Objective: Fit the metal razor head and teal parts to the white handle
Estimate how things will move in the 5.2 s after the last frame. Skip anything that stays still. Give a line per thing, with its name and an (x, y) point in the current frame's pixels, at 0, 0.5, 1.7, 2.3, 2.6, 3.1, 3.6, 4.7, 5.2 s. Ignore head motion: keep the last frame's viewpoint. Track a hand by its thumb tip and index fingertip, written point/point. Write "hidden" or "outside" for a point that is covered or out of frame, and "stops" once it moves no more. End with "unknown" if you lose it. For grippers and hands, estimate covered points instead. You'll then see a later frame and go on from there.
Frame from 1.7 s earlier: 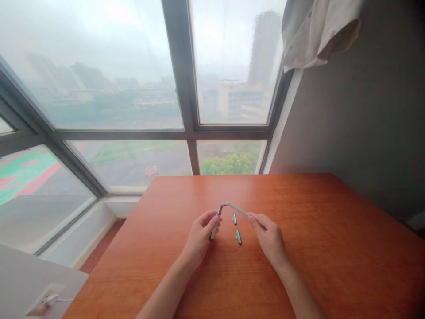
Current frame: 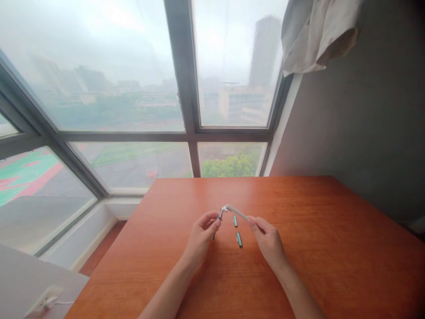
white toothbrush: (244, 216) (246, 217) (245, 217) (248, 215) (244, 217) (243, 219) (245, 216) (252, 215) (260, 219)
right hand: (250, 222)/(244, 225) (250, 221)/(244, 221) (250, 222)/(244, 220) (254, 220)/(247, 220) (252, 220)/(246, 221) (250, 222)/(243, 225) (252, 221)/(246, 222) (252, 220)/(248, 222) (263, 222)/(264, 227)

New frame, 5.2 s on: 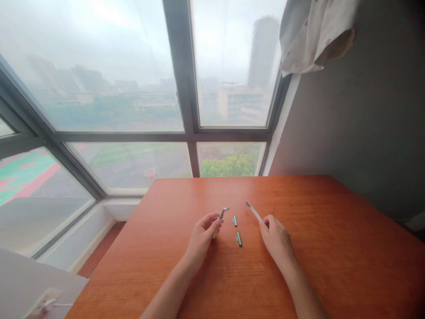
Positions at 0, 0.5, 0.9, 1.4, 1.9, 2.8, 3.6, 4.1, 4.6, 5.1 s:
razor handle with chrome neck: (218, 223) (219, 223) (218, 223) (218, 223) (216, 223) (217, 222) (219, 223) (224, 227) (230, 231) (230, 230)
teal razor cartridge: (239, 238) (239, 238) (239, 238) (239, 238) (239, 238) (239, 238) (240, 220) stops
left hand: (222, 221)/(222, 216) (222, 220)/(222, 216) (222, 220)/(222, 215) (222, 220)/(222, 215) (222, 221)/(222, 216) (223, 221)/(223, 216) (225, 223)/(227, 219) (226, 223)/(233, 227) (232, 230)/(239, 233) (233, 231)/(239, 233)
right hand: (263, 222)/(263, 227) (265, 224)/(265, 228) (266, 224)/(266, 225) (265, 221)/(264, 217) (245, 248)/(235, 232) (243, 246)/(240, 242) (238, 221)/(237, 212) (246, 226)/(241, 213) stops

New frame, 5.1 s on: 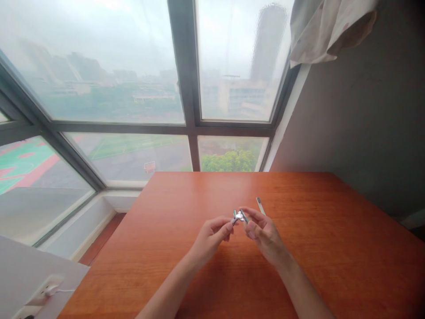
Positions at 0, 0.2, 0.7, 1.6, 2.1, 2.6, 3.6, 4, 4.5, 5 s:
left hand: (234, 225)/(239, 227) (234, 224)/(240, 227) (234, 224)/(240, 227) (234, 226)/(239, 230) (234, 226)/(236, 235) (233, 226)/(236, 235) (235, 229)/(237, 237) stops
right hand: (249, 222)/(241, 210) (248, 223)/(240, 211) (246, 226)/(240, 213) (247, 226)/(243, 210) (246, 227)/(243, 211) (247, 228)/(243, 211) (248, 232)/(243, 215) stops

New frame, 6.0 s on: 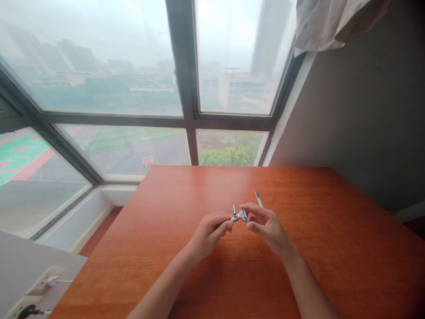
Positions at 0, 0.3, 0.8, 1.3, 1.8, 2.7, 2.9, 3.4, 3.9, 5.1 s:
razor handle with chrome neck: (230, 220) (230, 219) (230, 217) (226, 213) (231, 230) (234, 224) (244, 216) (258, 210) (258, 209) (259, 214)
teal razor cartridge: (245, 214) (244, 212) (243, 213) (234, 203) (237, 207) (226, 203) (239, 193) (251, 195) stops
left hand: (233, 223)/(233, 233) (232, 221)/(234, 227) (230, 220)/(233, 228) (229, 215)/(229, 216) (234, 218)/(237, 217) (232, 215)/(232, 214) (233, 217)/(232, 216) (233, 219)/(233, 217) (232, 220)/(233, 217) (233, 224)/(234, 221)
right hand: (246, 225)/(241, 209) (245, 223)/(241, 207) (247, 214)/(241, 206) (241, 219)/(237, 206) (235, 216)/(231, 212) (230, 222)/(229, 222) (242, 212)/(240, 214) (259, 208)/(259, 212) (257, 210)/(259, 212) (238, 220)/(238, 219)

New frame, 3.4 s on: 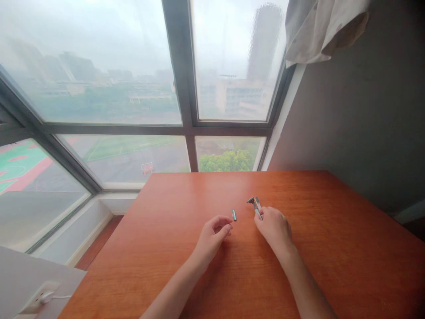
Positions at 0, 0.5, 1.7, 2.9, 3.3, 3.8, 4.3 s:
teal razor cartridge: (234, 214) (234, 214) (236, 222) (278, 234) stops
left hand: (234, 226)/(233, 224) (233, 227)/(234, 224) (233, 230)/(235, 227) (233, 232)/(235, 229) (230, 229)/(233, 222) (227, 233)/(234, 232) (227, 234)/(235, 231)
right hand: (260, 214)/(260, 217) (258, 215)/(260, 218) (239, 226)/(239, 226) (283, 241)/(273, 227) (245, 228)/(240, 223) (229, 228)/(227, 237) (230, 228)/(229, 238)

